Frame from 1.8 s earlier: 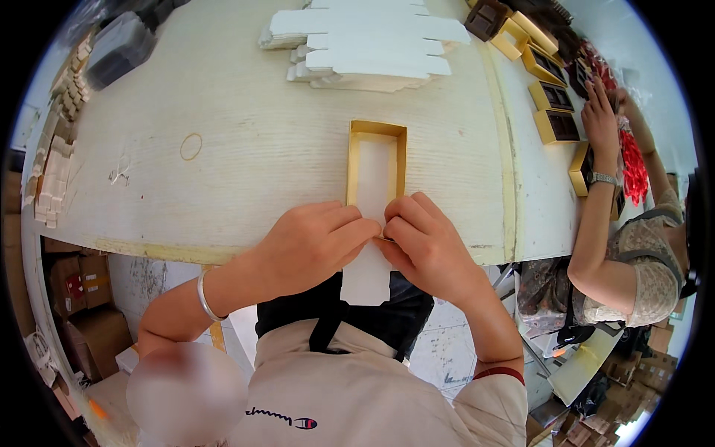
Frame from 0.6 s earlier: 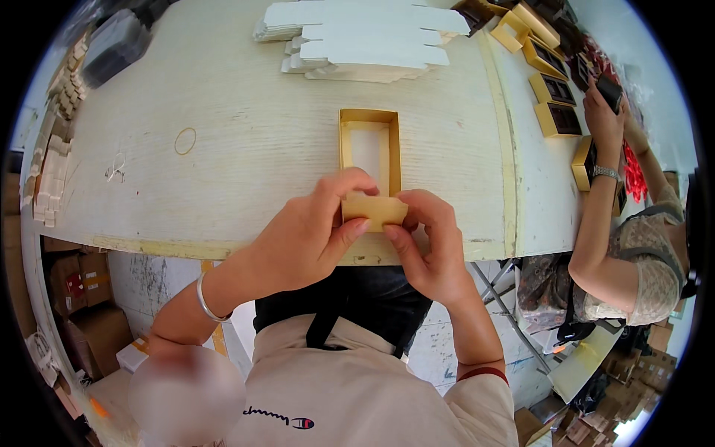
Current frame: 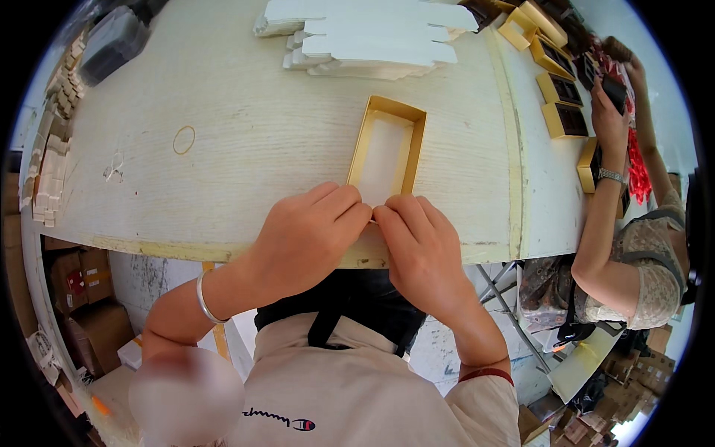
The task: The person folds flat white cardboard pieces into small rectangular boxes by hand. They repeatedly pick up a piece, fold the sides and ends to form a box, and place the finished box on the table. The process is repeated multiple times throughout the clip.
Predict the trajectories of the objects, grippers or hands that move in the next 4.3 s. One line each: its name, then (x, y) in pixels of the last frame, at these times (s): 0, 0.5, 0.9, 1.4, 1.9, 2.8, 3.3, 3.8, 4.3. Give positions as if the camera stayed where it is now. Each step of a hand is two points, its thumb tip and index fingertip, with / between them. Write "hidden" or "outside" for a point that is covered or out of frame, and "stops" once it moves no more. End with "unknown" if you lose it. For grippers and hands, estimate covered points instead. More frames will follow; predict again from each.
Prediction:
gold cardboard box with white inside: (385, 159) (385, 163) (545, 66) (531, 62) stops
white and gold cardboard box blank: (370, 19) (370, 19) (370, 19) (368, 16) (364, 20) (342, 180) (345, 200) (344, 191) (346, 249)
left hand: (348, 225)/(359, 213) (349, 235)/(359, 229) (337, 176)/(346, 166) (303, 206)/(305, 200) (304, 214)/(307, 211) (332, 246)/(332, 234) (325, 279)/(333, 253) (331, 261)/(316, 217) (312, 210)/(342, 178)
right hand: (391, 235)/(378, 215) (391, 238)/(385, 233) (534, 76)/(550, 34) (403, 79)/(398, 39) (420, 31)/(418, 28) (392, 237)/(388, 219) (376, 279)/(366, 256) (365, 261)/(359, 239) (380, 311)/(378, 281)

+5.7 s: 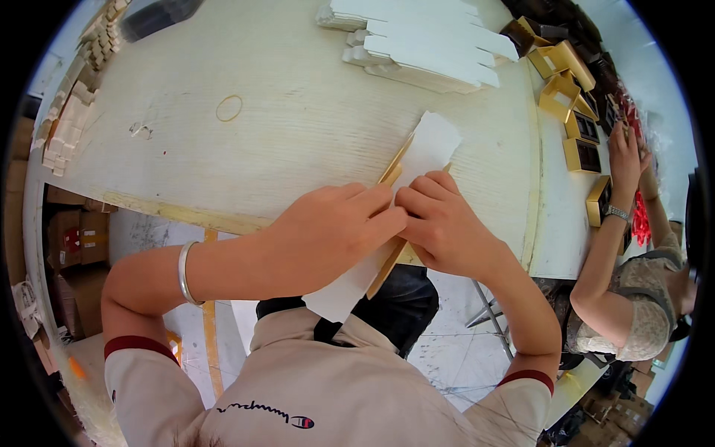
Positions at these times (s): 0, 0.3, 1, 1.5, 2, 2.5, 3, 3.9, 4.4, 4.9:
white and gold cardboard box blank: (388, 218) (386, 213) (384, 197) (388, 199) (386, 186) (388, 178) (409, 176) (411, 178) (404, 178) (406, 183)
left hand: (364, 228)/(382, 224) (357, 222)/(372, 219) (354, 259)/(354, 246) (370, 256)/(368, 252) (383, 261)/(381, 243) (371, 245)/(373, 219) (368, 241)/(381, 207) (359, 254)/(368, 242) (360, 250)/(361, 243) (362, 246)/(365, 239)
right hand: (406, 231)/(395, 228) (400, 252)/(391, 245) (381, 261)/(395, 256) (396, 262)/(394, 247) (401, 265)/(396, 248) (389, 251)/(402, 231) (396, 246)/(403, 218) (389, 266)/(398, 261) (389, 265)/(397, 251) (396, 264)/(388, 245)

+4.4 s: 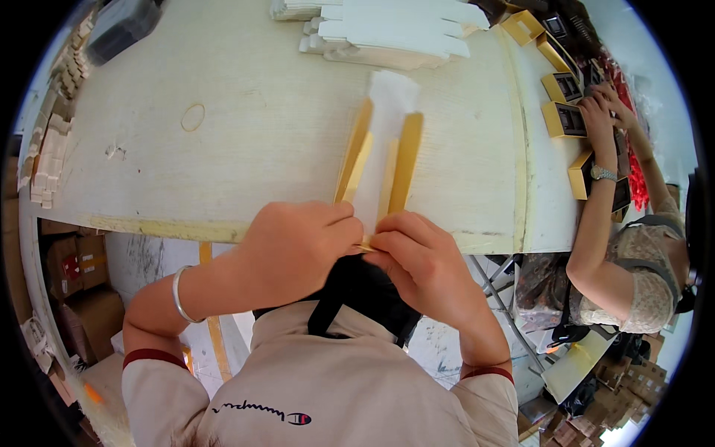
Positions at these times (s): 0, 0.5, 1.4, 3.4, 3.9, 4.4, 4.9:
white and gold cardboard box blank: (379, 168) (381, 173) (371, 177) (369, 207) (381, 209) (371, 206) (371, 209)
left hand: (341, 247)/(341, 240) (343, 243)/(345, 236) (354, 230)/(365, 202) (347, 144)/(345, 134) (353, 144)/(358, 132) (350, 136)/(347, 133) (346, 133)/(343, 132)
right hand: (373, 260)/(379, 245) (380, 258)/(368, 239) (391, 261)/(398, 249) (388, 160)/(376, 123) (426, 233)/(398, 207) (385, 229)/(383, 185) (387, 197)/(349, 156)

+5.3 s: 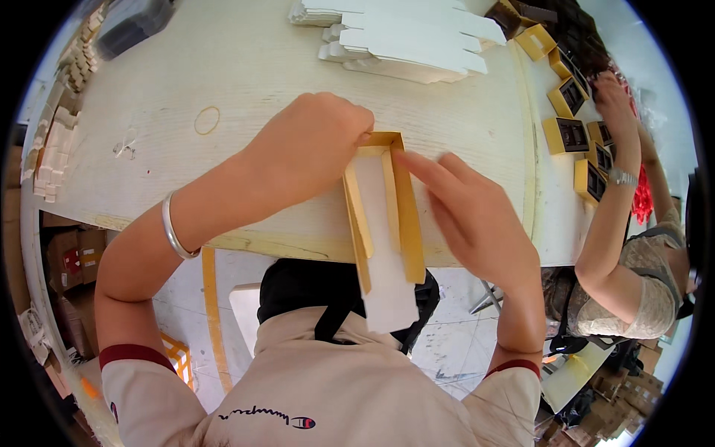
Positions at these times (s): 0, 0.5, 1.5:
white and gold cardboard box blank: (383, 218) (375, 213) (363, 204)
left hand: (356, 141)/(357, 134) (324, 278)/(353, 258) (366, 263)/(367, 261)
right hand: (424, 213)/(394, 167) (422, 253)/(401, 233) (379, 263)/(394, 252)

